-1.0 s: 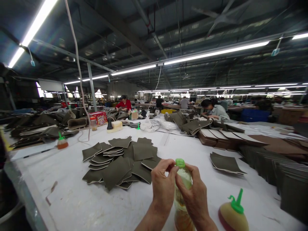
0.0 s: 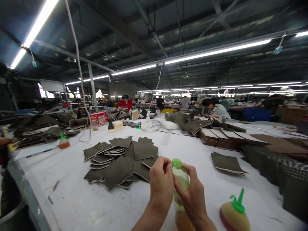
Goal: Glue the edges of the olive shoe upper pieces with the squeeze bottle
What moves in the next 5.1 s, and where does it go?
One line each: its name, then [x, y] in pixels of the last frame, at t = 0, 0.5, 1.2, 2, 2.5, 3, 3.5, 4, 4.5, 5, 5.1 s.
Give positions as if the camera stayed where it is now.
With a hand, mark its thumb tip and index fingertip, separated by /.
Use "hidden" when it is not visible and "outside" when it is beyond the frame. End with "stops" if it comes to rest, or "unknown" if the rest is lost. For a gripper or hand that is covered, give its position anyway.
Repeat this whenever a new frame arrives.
left hand: [170, 163]/[173, 166] [167, 163]/[170, 168] [164, 166]/[167, 172] [165, 167]/[168, 168] [168, 165]/[170, 169] [169, 167]/[172, 171] [169, 170]/[173, 177] [166, 166]/[169, 169] [166, 166]/[165, 172] [167, 165]/[169, 174] [167, 166]/[169, 173]
right hand: [175, 173]/[180, 165] [173, 174]/[179, 166] [170, 176]/[174, 167] [171, 175]/[175, 167] [170, 176]/[176, 166] [176, 171]/[172, 161] [174, 172]/[172, 162] [177, 171]/[175, 161] [177, 169]/[175, 160] [181, 168]/[175, 161] [181, 169]/[175, 161]

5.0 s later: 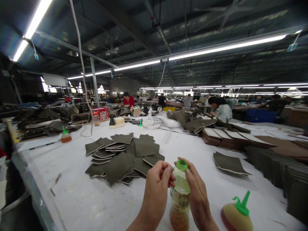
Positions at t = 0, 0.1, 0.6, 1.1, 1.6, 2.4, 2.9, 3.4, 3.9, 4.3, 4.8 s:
clear plastic glue bottle with green cap: [180, 196] [180, 196] [179, 196] [181, 196] [181, 196] [181, 196] [180, 197] [180, 197] [183, 195] [181, 196] [190, 197]
left hand: [172, 165]/[174, 173] [172, 166]/[174, 173] [173, 164]/[177, 167] [174, 164]/[178, 169] [177, 163]/[178, 171] [174, 165]/[178, 168] [173, 163]/[176, 168] [176, 164]/[175, 169] [177, 166]/[174, 171] [170, 158]/[173, 165] [192, 181]/[183, 160]
right hand: [187, 168]/[180, 160] [187, 169]/[180, 160] [185, 170]/[179, 160] [184, 172]/[180, 160] [184, 172]/[179, 160] [185, 171]/[179, 160] [183, 172]/[178, 160] [183, 172]/[178, 160] [189, 168]/[182, 160] [186, 169]/[180, 159] [191, 169]/[188, 165]

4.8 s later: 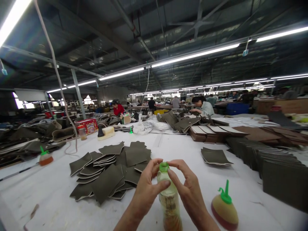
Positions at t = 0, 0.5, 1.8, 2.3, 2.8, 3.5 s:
clear plastic glue bottle with green cap: [169, 198] [168, 199] hidden hidden [161, 193] [165, 190]
left hand: [170, 182]/[164, 162] [168, 185]/[162, 163] [153, 212]/[142, 170] outside outside [150, 219]/[152, 220]
right hand: [169, 170]/[167, 167] [169, 168]/[166, 173] unknown

